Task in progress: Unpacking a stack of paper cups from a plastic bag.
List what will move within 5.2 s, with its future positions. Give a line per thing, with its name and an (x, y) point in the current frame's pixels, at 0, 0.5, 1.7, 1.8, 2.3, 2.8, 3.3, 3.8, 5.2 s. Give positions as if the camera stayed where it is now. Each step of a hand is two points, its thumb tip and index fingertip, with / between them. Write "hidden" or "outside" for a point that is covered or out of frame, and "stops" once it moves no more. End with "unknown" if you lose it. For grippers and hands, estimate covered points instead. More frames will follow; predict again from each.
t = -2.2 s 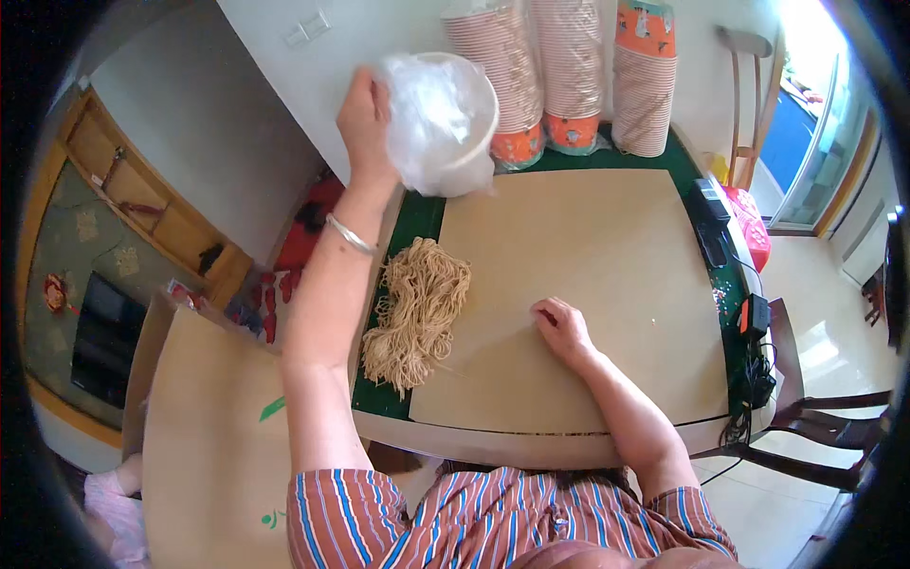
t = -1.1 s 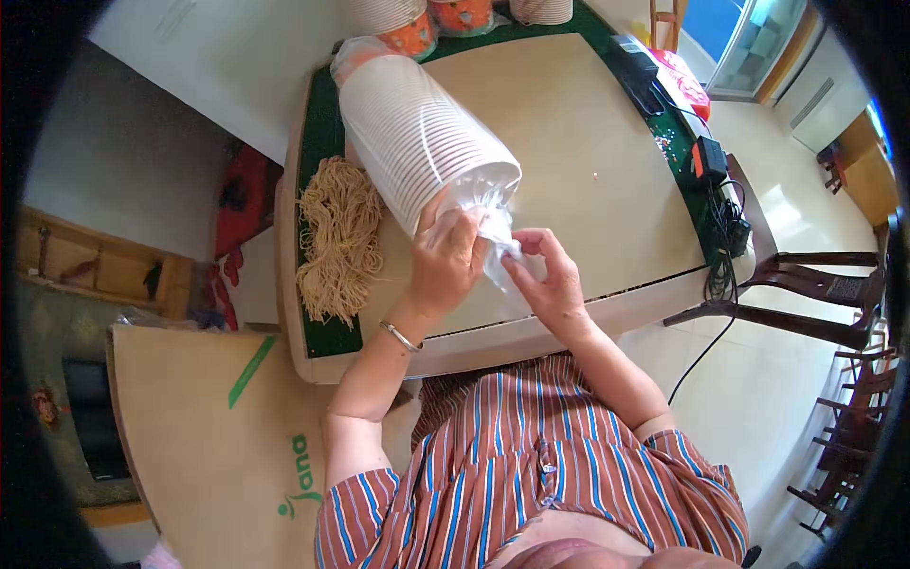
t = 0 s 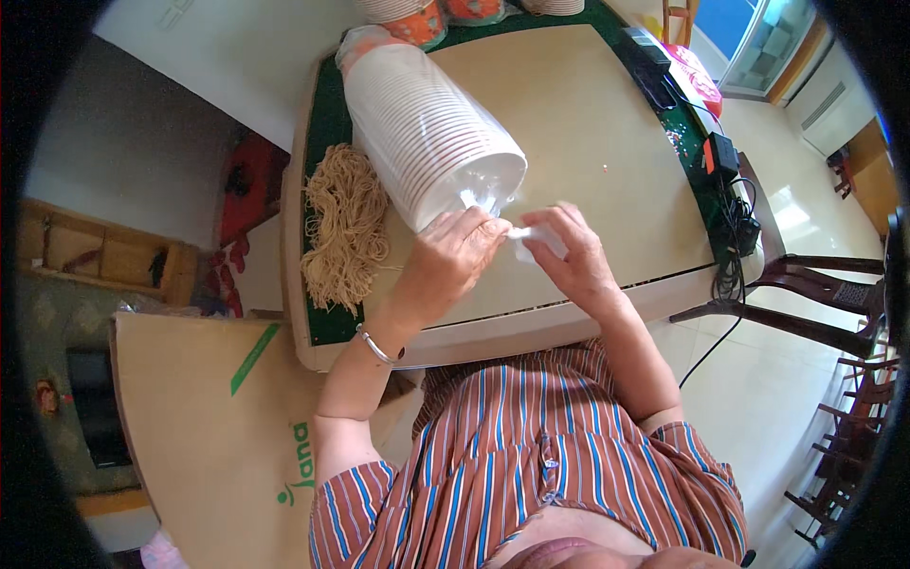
left hand: (498, 243)/(503, 227) (502, 226)/(496, 218) (493, 231)/(488, 219) (497, 231)/(491, 217) (491, 225)/(483, 212) (482, 229)/(477, 213) (485, 230)/(483, 208) (487, 229)/(486, 219) (491, 224)/(482, 220)
right hand: (530, 244)/(529, 218) (522, 236)/(530, 226) (510, 228)/(514, 218) (510, 228)/(512, 225) (507, 230)/(502, 232) (507, 224)/(509, 221) (509, 232)/(506, 216) (515, 237)/(516, 207) (500, 232)/(499, 219)

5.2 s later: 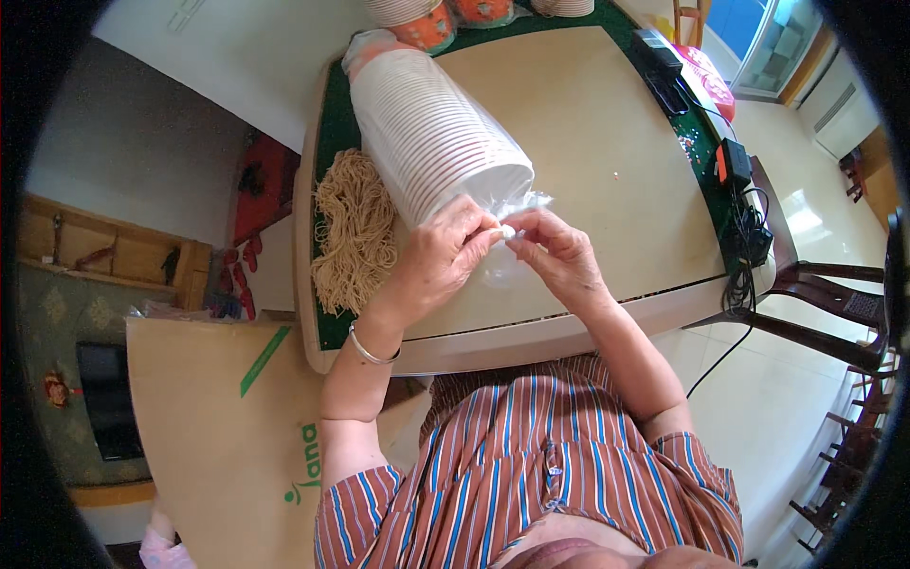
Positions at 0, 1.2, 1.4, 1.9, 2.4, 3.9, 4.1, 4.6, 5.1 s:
right hand: (509, 242)/(507, 229) (522, 233)/(512, 234) (519, 233)/(511, 238) (505, 252)/(510, 248) (512, 252)/(513, 249) (511, 241)/(519, 230) (515, 239)/(522, 232) (513, 252)/(518, 240) (518, 255)/(521, 245)

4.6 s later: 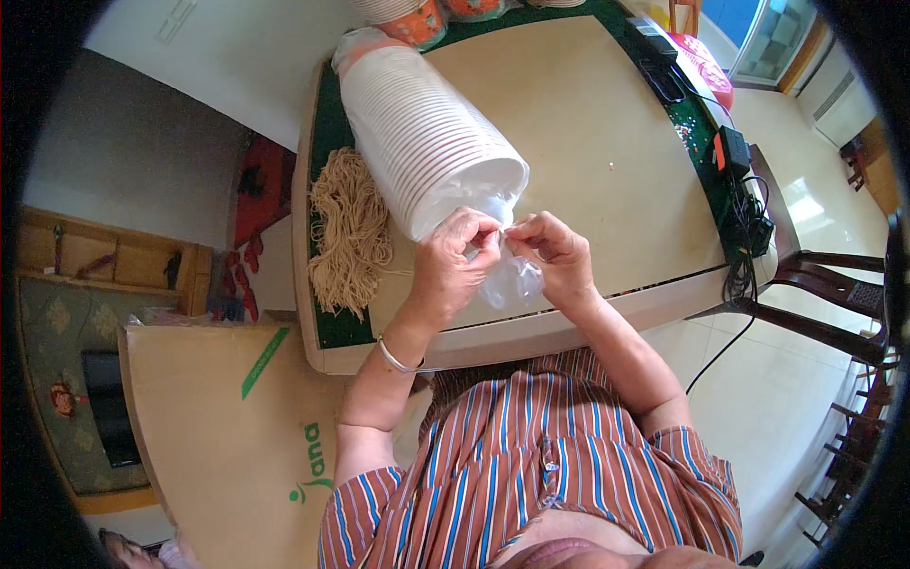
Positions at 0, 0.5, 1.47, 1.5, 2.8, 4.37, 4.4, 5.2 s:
left hand: (492, 234)/(494, 227) (501, 233)/(494, 231) (502, 236)/(500, 231) (503, 236)/(501, 230) (505, 227)/(496, 222) (492, 237)/(485, 228) (490, 237)/(484, 229) (501, 250)/(497, 242)

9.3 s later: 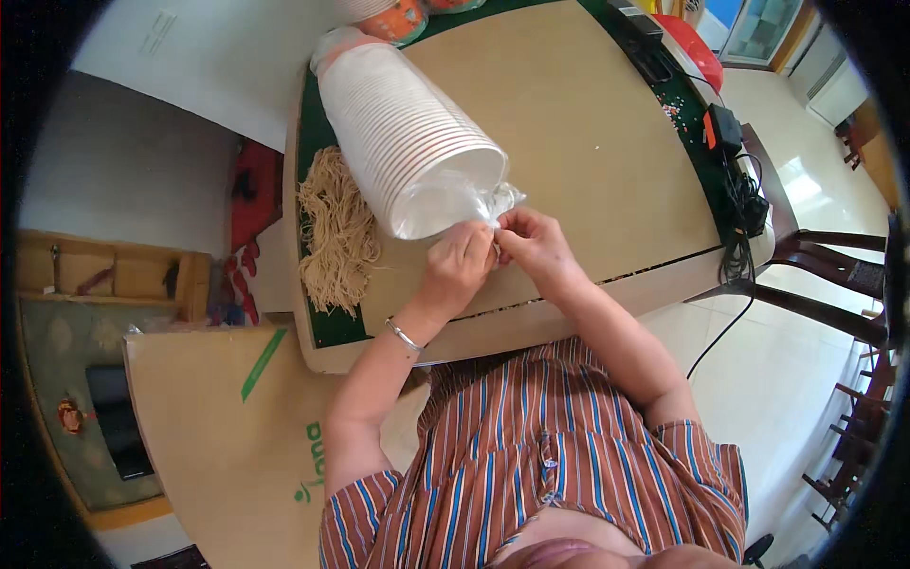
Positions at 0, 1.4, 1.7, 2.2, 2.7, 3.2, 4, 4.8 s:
left hand: (486, 242)/(487, 234) (482, 237)/(477, 233) (480, 236)/(478, 230) (482, 247)/(483, 232) (486, 236)/(482, 228) (480, 240)/(479, 217) stops

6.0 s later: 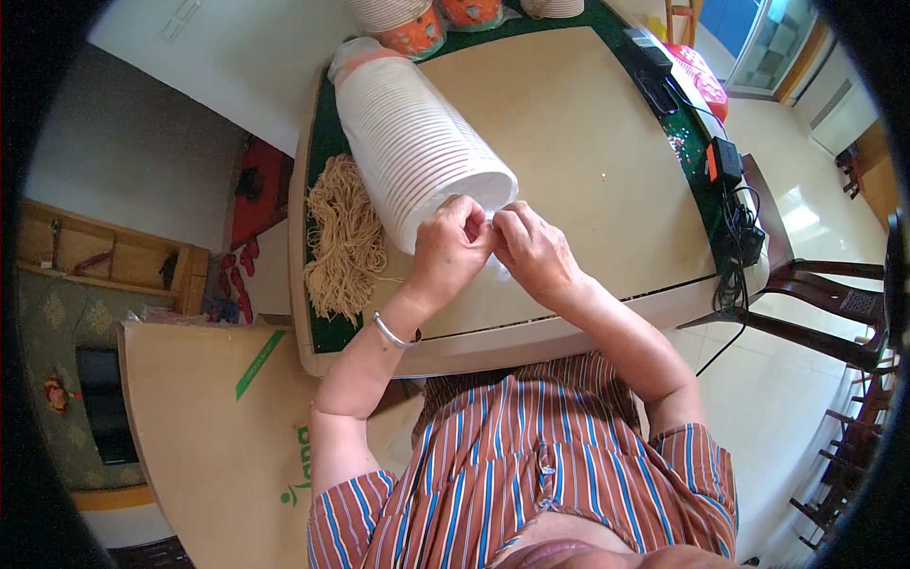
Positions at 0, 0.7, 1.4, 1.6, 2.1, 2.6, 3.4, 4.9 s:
stack of paper cups in a clear plastic bag: (418, 145) (416, 145) (409, 149) (409, 151) (404, 154) stops
left hand: (490, 221)/(477, 221) (478, 233)/(479, 222) (471, 229)/(465, 230) (471, 230)/(466, 230) (485, 225)/(472, 231) (474, 235)/(464, 236) (462, 240)/(451, 237) (462, 242)/(456, 244)
right hand: (498, 237)/(503, 229) (500, 239)/(500, 232) (489, 238)/(495, 229) (494, 239)/(494, 230) (496, 247)/(494, 231) (485, 241)/(493, 234) (476, 240)/(490, 234) (478, 255)/(482, 243)

